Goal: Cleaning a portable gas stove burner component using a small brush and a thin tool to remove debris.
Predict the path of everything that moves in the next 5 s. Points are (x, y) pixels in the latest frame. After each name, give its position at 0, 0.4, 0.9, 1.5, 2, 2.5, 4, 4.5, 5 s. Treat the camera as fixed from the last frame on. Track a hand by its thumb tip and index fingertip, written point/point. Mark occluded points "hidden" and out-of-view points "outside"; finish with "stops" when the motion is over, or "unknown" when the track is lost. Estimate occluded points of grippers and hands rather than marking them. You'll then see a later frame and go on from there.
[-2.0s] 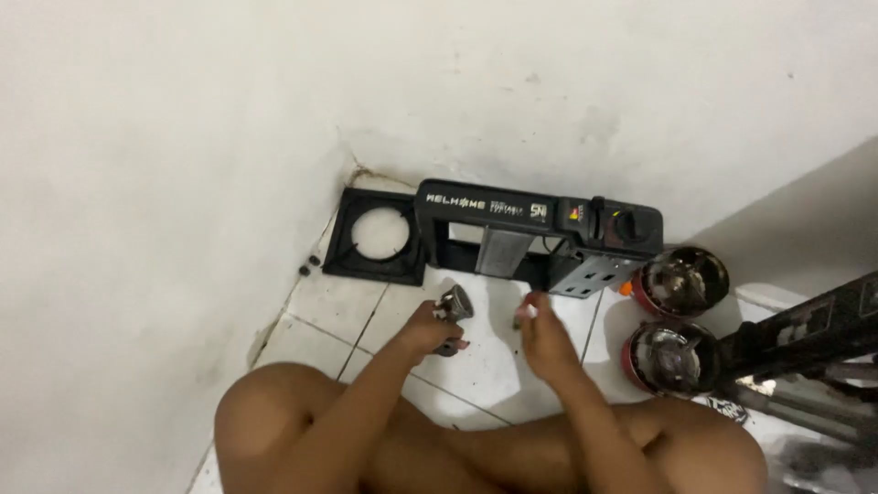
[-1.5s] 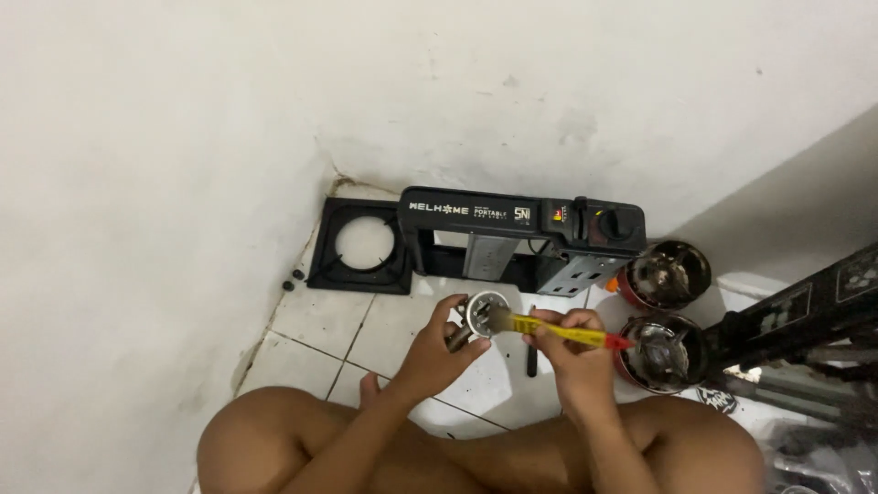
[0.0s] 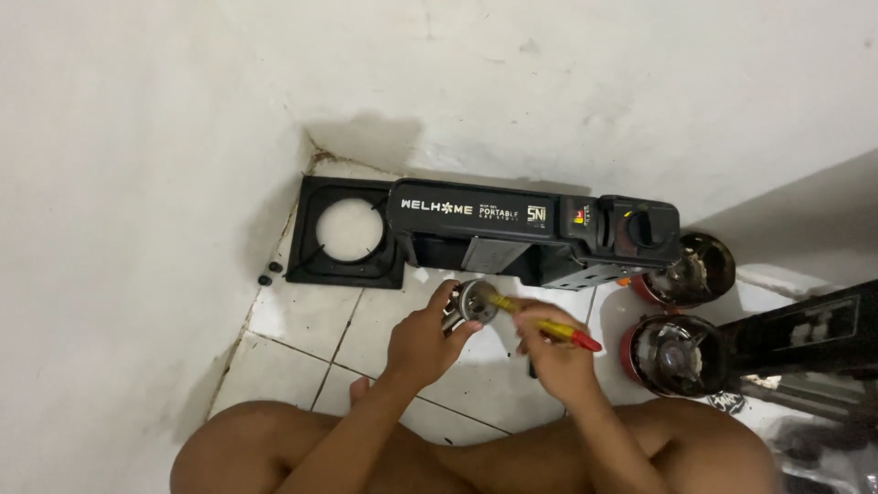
silver metal burner head: (475, 302) (474, 306) (474, 306) (478, 315) (473, 309) (476, 320) (477, 323) (472, 318) (470, 305)
small yellow brush with red tip: (539, 321) (541, 324) (538, 322) (544, 315) (552, 307) (558, 307) (544, 308) (557, 302) (543, 311)
left hand: (476, 324)/(452, 286) (473, 326)/(451, 289) (470, 329)/(453, 288) (473, 335)/(462, 294) (463, 334)/(452, 284) (455, 335)/(458, 295) (460, 344)/(456, 305) (462, 340)/(453, 315) (470, 328)/(447, 312)
right hand: (517, 319)/(516, 317) (522, 326)/(522, 320) (520, 323)/(520, 316) (518, 309)/(516, 311) (532, 306)/(535, 301) (539, 302)/(551, 297) (527, 304)/(534, 297) (539, 302)/(545, 297) (519, 311)/(521, 298)

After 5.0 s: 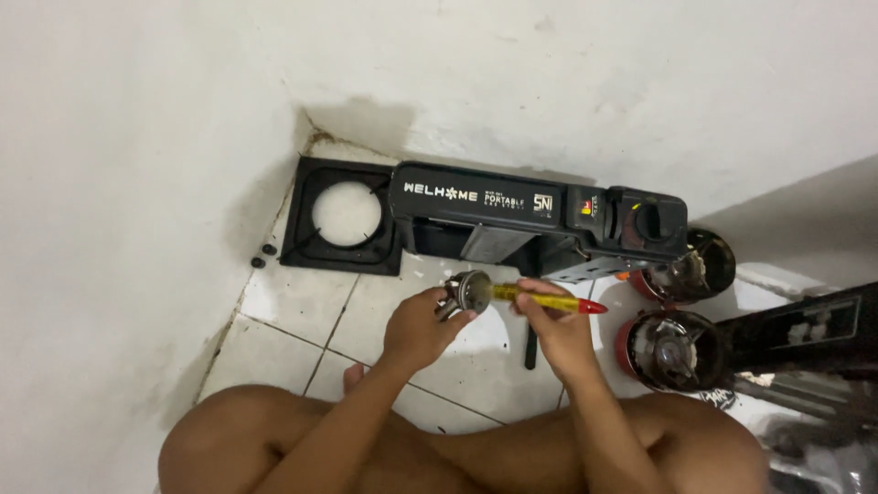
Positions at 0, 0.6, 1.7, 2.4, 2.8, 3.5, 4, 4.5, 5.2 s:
small yellow brush with red tip: (542, 299) (533, 305) (532, 311) (539, 297) (527, 308) (537, 302) (534, 303) (530, 305) (532, 295)
left hand: (470, 316)/(445, 299) (467, 312)/(443, 301) (473, 313)/(452, 300) (467, 314)/(452, 308) (474, 327)/(455, 318) (467, 311)/(454, 310) (467, 312)/(449, 311) stops
right hand: (518, 298)/(520, 285) (506, 307)/(503, 298) (507, 301)/(501, 306) (523, 293)/(525, 293) (506, 306)/(504, 309) (514, 296)/(511, 294) (513, 300)/(510, 295) (510, 300)/(508, 298) (510, 294)/(511, 289)

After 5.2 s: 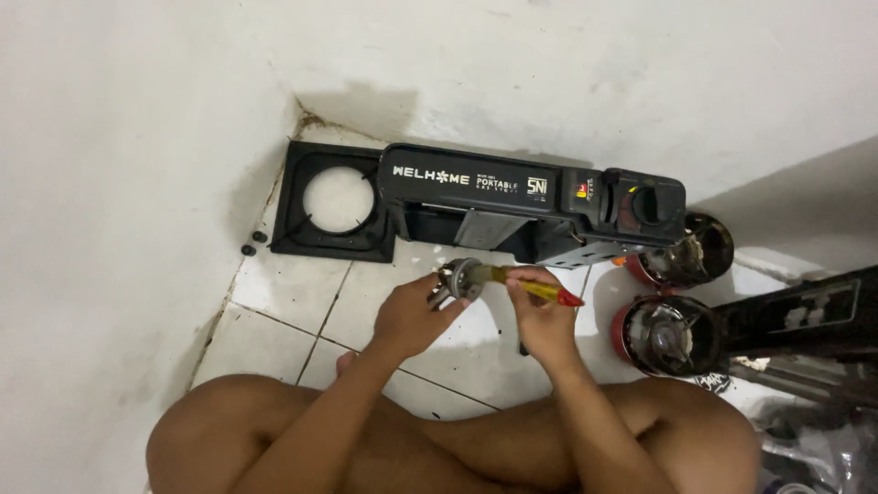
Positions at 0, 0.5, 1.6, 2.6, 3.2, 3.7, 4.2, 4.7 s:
small yellow brush with red tip: (531, 285) (524, 294) (519, 304) (551, 283) (559, 282) (551, 289) stops
left hand: (462, 304)/(444, 295) (463, 311)/(441, 294) (458, 308)/(445, 295) (451, 302)/(447, 293) (466, 307)/(451, 292) (459, 295)/(453, 322) (455, 295)/(455, 320) (456, 295)/(465, 325)
right hand: (508, 284)/(509, 279) (503, 296)/(499, 290) (488, 295)/(486, 292) (534, 276)/(535, 272) (555, 277)/(558, 270) (521, 286)/(525, 281) (527, 283)/(529, 279) (524, 297)/(519, 274)

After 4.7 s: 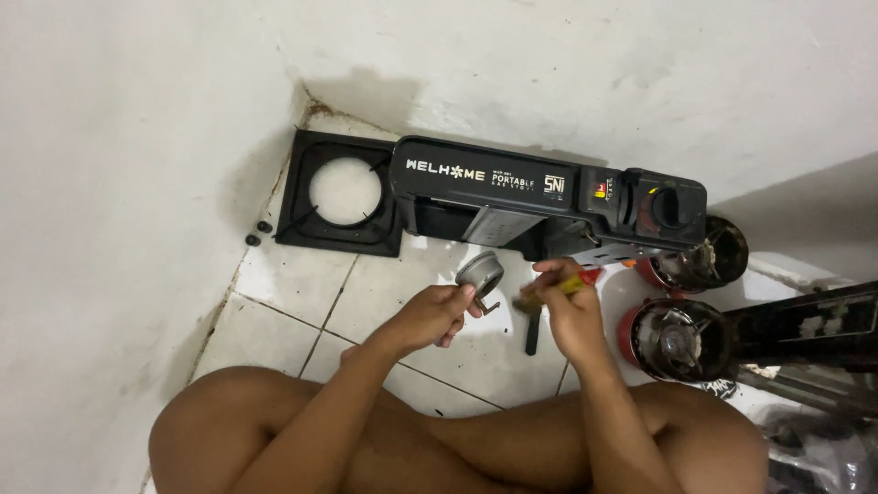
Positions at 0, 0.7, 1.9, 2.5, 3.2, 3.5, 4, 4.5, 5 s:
silver metal burner head: (480, 274) (485, 278) (487, 293) (487, 294) (487, 294) (491, 294) (478, 281) (487, 288) (487, 291)
small yellow brush with red tip: (560, 288) (539, 293) (535, 292) (534, 290) (529, 290) (539, 287) (542, 293) (520, 292) (521, 295)
left hand: (465, 289)/(474, 320) (471, 295)/(467, 319) (475, 305)/(470, 326) (471, 304)/(472, 327) (475, 309)/(473, 325) (480, 308)/(476, 324) (468, 298)/(463, 322) (476, 307)/(464, 334) (474, 306)/(462, 333)
right hand: (534, 292)/(529, 269) (502, 302)/(510, 296) (497, 305)/(509, 285) (499, 302)/(508, 285) (497, 299)/(507, 287) (520, 282)/(512, 282) (510, 287)/(513, 297) (488, 301)/(500, 265) (496, 305)/(493, 271)

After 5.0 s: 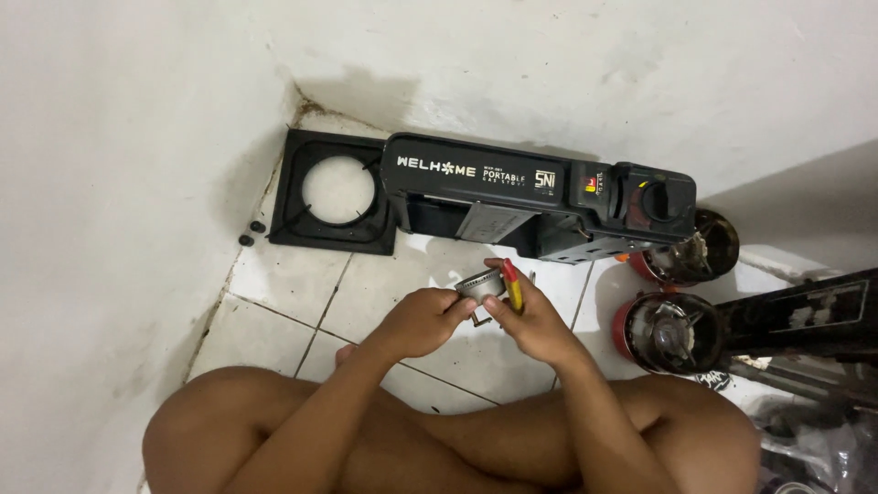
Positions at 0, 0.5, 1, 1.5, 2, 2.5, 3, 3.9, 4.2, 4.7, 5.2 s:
silver metal burner head: (480, 285) (466, 265) (464, 269) (456, 260) (458, 254) (477, 261) (481, 266) (484, 266) (480, 262) (470, 258) (460, 254)
small yellow brush with red tip: (514, 290) (547, 278) (548, 286) (522, 287) (522, 295) (512, 303) (507, 314) (532, 292) stops
left hand: (467, 301)/(456, 328) (459, 286)/(446, 303) (451, 294)/(439, 295) (437, 280)/(433, 275) (439, 274)/(432, 260) (457, 285)/(453, 274) (462, 286)/(459, 293) (461, 287)/(458, 276) (459, 284)/(453, 270) (455, 280)/(450, 266) (452, 269)/(441, 266)
right hand: (489, 300)/(486, 266) (524, 268)/(513, 280) (573, 258)/(531, 251) (507, 278)/(502, 279) (508, 274)/(495, 279) (485, 298)/(488, 284) (486, 297)/(487, 292) (513, 283)/(505, 284) (511, 284)/(511, 306) (547, 261)/(516, 273) (508, 282)/(513, 283)

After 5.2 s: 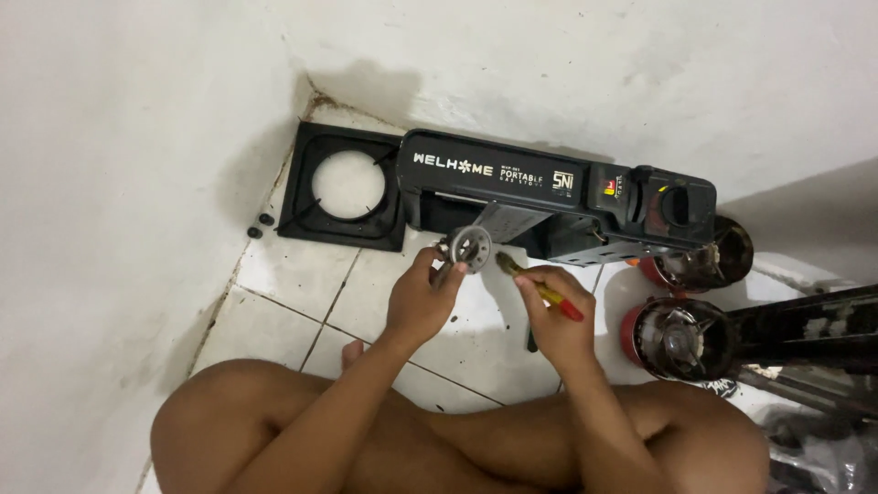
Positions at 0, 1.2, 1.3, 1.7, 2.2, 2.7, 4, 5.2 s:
small yellow brush with red tip: (540, 287) (501, 288) (494, 289) (495, 291) (497, 291) (495, 290) (503, 285) (502, 294)
right hand: (516, 280)/(520, 280) (504, 294)/(492, 289) (498, 296)/(483, 292) (505, 294)/(481, 297) (511, 289)/(483, 293) (508, 294)/(484, 298) (510, 288)/(487, 289) (492, 295)/(489, 279)

